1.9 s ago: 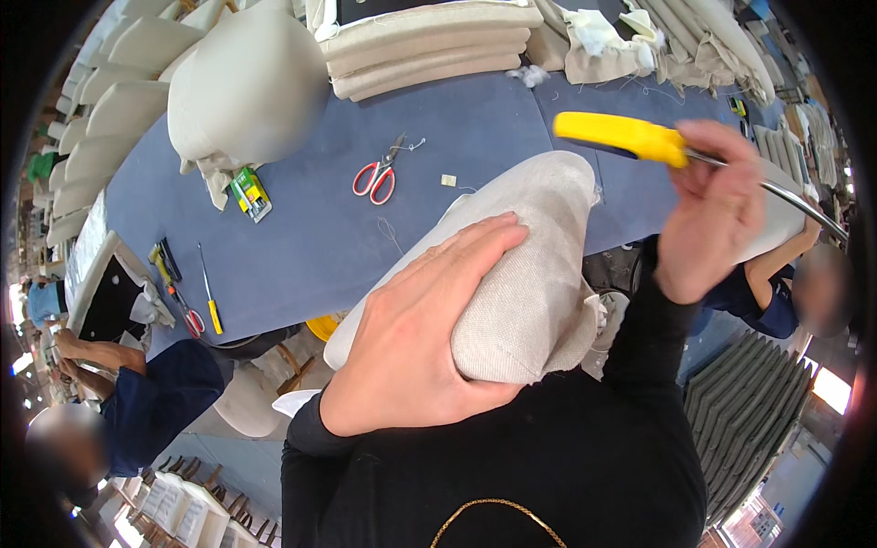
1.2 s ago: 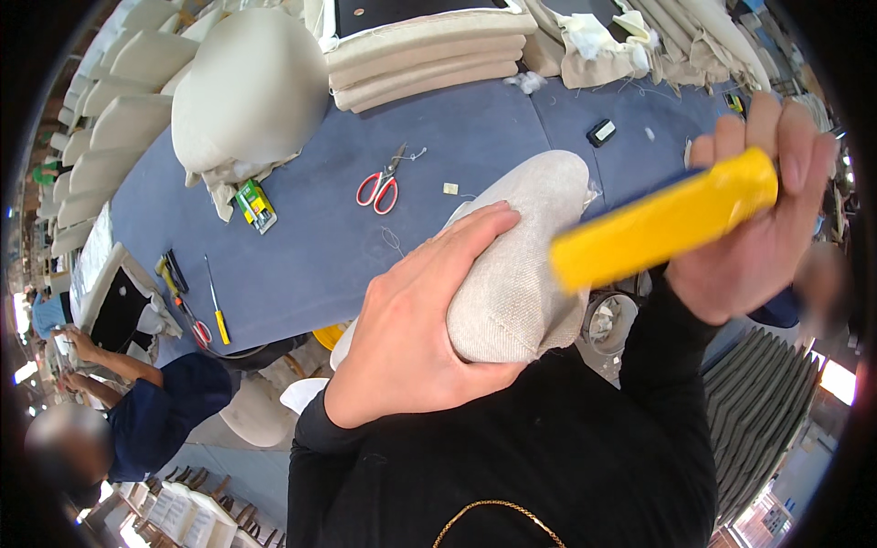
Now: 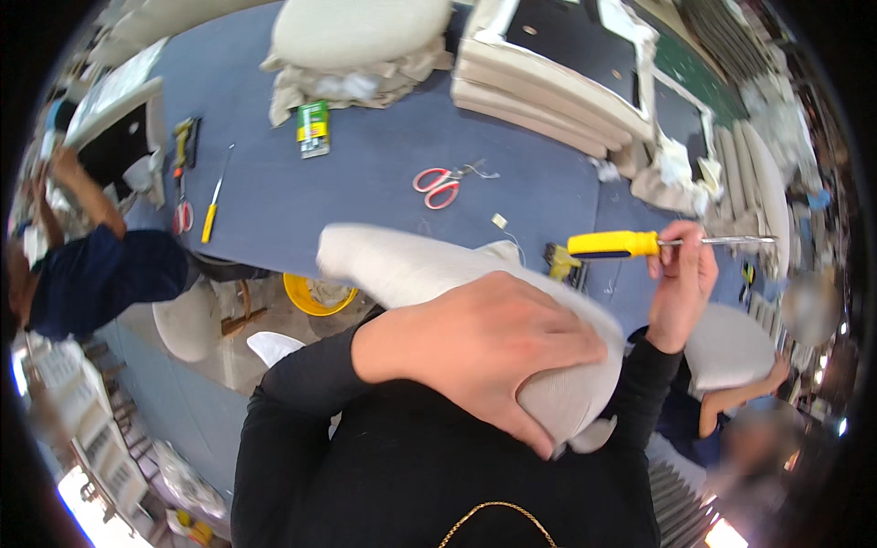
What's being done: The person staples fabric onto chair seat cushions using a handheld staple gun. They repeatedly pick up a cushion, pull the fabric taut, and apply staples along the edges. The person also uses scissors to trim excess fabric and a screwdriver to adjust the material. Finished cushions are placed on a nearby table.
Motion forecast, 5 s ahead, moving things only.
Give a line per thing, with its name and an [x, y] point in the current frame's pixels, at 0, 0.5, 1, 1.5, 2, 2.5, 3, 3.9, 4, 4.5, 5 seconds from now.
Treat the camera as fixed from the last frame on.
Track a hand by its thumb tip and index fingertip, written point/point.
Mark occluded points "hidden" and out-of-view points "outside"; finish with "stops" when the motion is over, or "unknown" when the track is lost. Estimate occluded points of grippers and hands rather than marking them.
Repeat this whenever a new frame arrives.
beige fabric seat cushion: [473, 295] [412, 279] [412, 279] [412, 279] [412, 279] [468, 236] [520, 272] [547, 237] [533, 226] [531, 226] [548, 236]
yellow and blue handled screwdriver: [655, 242] [431, 124] [295, 117] [321, 102] [271, 118] [385, 99] [521, 144] [573, 269] [605, 271] [599, 267] [524, 291]
small tuft of white stuffing: hidden hidden [344, 84] [327, 92] [306, 103] [410, 96] [549, 155] [615, 290] [618, 288] [629, 273] hidden
left hand: [538, 414]/[597, 349] [422, 167]/[414, 131] [319, 102]/[320, 106] [340, 97]/[340, 102] [299, 110]/[303, 115] [403, 95]/[407, 99] [540, 155]/[544, 137] [605, 293]/[608, 279] [622, 283]/[626, 267] [628, 290]/[625, 260] [515, 300]/[522, 289]
right hand: [697, 227]/[660, 233] [519, 80]/[454, 75] [350, 90]/[356, 90] [351, 103]/[340, 94] [350, 119]/[350, 93] [450, 184]/[427, 126] [578, 356]/[595, 312] [654, 252]/[660, 239] [645, 262]/[650, 243] [628, 268]/[645, 231] [644, 241]/[656, 220]

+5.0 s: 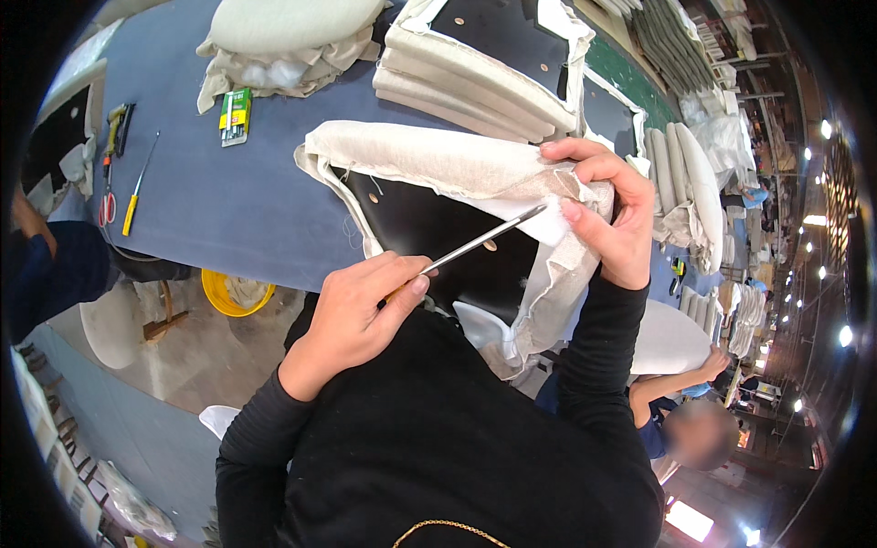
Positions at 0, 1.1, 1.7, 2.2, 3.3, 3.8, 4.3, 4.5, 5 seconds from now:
beige fabric seat cushion: [459, 219] [458, 215] [440, 233] [426, 257] [420, 273] [414, 276] [406, 277] stops
yellow and blue handled screwdriver: [428, 270] [434, 270] [404, 326] [378, 350] [357, 344] [315, 350] [348, 370] [342, 374] [341, 374]
left hand: [417, 280]/[425, 268] [429, 280]/[433, 268] [391, 333]/[402, 315] [360, 358]/[368, 341] [350, 353]/[352, 336] [309, 357]/[312, 340] [336, 380]/[343, 359] [332, 382]/[338, 362] [332, 379]/[334, 365]
right hand: [559, 210]/[571, 187] [563, 234]/[560, 170] [542, 330]/[551, 260] [508, 361]/[534, 287] [498, 379]/[543, 313] [487, 383]/[528, 325] [481, 375]/[516, 318] [477, 382]/[514, 328] [476, 387]/[509, 328]

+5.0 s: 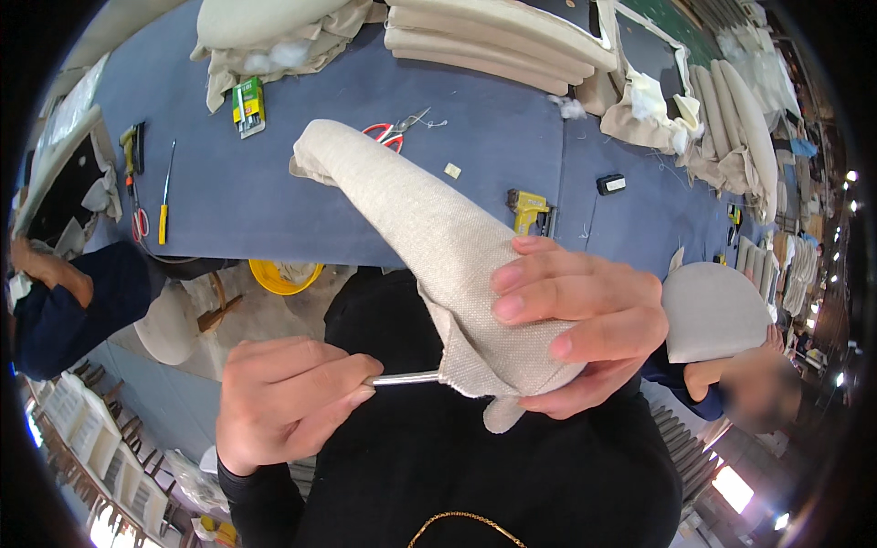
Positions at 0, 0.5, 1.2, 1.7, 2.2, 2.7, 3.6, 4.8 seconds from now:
beige fabric seat cushion: [445, 247] [456, 253] [473, 260] [487, 286] [512, 307] [529, 333] [520, 301] [527, 278]
yellow and blue handled screwdriver: [370, 381] [276, 367] [222, 324] [229, 201] [410, 97] [571, 301] [592, 290] [589, 237]
left hand: [361, 388]/[363, 372] [287, 377]/[280, 365] [158, 504]/[188, 308] [316, 511]/[302, 122] [441, 116]/[436, 102] [580, 288]/[621, 301] [550, 453]/[628, 361] [546, 394]/[629, 283]
right hand: [514, 391]/[547, 341] [514, 377]/[534, 357] [504, 378]/[525, 246] [503, 390]/[516, 251] [548, 405]/[567, 289] [647, 373]/[649, 292] [676, 337]/[642, 280] [683, 275]/[633, 220]

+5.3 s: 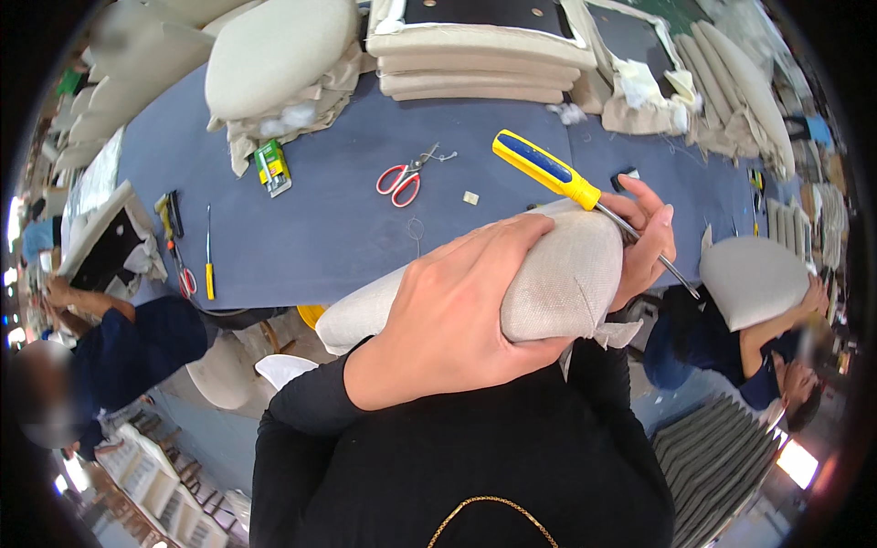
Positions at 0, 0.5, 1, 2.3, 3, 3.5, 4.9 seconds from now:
beige fabric seat cushion: [493, 274] [503, 257] [479, 207] [376, 199] [404, 191] [424, 194] [406, 193]
yellow and blue handled screwdriver: [595, 201] [637, 154] [672, 129] [417, 251] [508, 124] stops
left hand: [548, 329]/[552, 223] [365, 281]/[360, 262] [354, 266]/[336, 224] [404, 266]/[405, 243] [400, 271]/[373, 227] [333, 269]/[341, 265] [333, 245]/[310, 234]
right hand: [673, 208]/[617, 177] [678, 161]/[638, 145] [675, 132]/[649, 133] [440, 250]/[430, 237] [536, 126]/[523, 129] [516, 231]/[531, 210] [488, 229]/[504, 213]

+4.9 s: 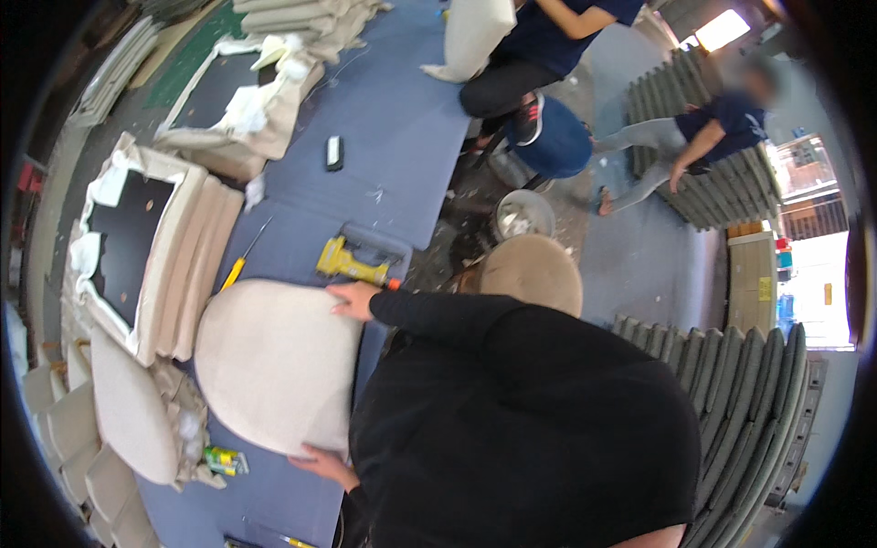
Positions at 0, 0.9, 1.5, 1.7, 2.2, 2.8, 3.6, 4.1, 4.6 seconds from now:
beige fabric seat cushion: [278, 367] [280, 363] [280, 363] [280, 363] [280, 363] [287, 361] [292, 356] [291, 330] [287, 286]
left hand: [300, 444]/[287, 455] [266, 413]/[244, 415] [256, 391]/[235, 389] [251, 377]/[230, 369] [275, 411]/[255, 411] [310, 448]/[302, 455] [295, 442]/[304, 433] [287, 430]/[297, 416] [280, 382]/[288, 366]
right hand: [332, 311]/[327, 286] [286, 335]/[267, 295] [258, 336]/[237, 306] [248, 332]/[230, 307] [289, 325]/[265, 294] [337, 263]/[339, 277] [321, 302]/[348, 278] [360, 235]/[360, 261] [328, 246]/[334, 252]

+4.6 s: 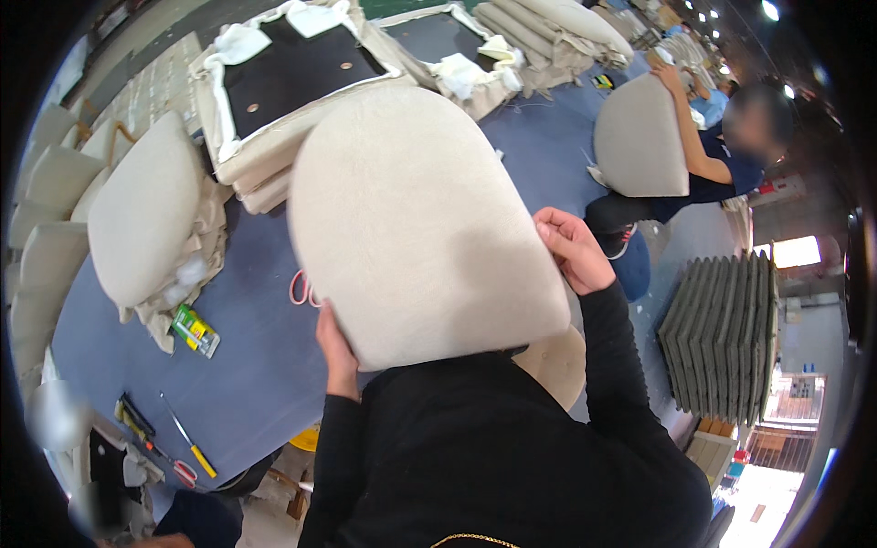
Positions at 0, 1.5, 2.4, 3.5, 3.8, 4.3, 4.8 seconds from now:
beige fabric seat cushion: [425, 230] [303, 245] [323, 233] [319, 239] [326, 240] [328, 231] [317, 242]
yellow pneumatic staple gun: hidden [336, 261] [331, 263] [331, 303] [339, 302] [338, 328] [351, 323]
left hand: [326, 301]/[340, 294] [217, 227]/[225, 261] [271, 277]/[257, 207] [243, 292]/[219, 261] [274, 320]/[253, 251] [287, 339]/[266, 251] [235, 311]/[236, 315]
right hand: [530, 228]/[522, 236] [358, 284]/[348, 265] [341, 286]/[325, 241] [340, 328]/[316, 275] [350, 334]/[321, 281] [352, 355]/[319, 306] [357, 351]/[329, 303]

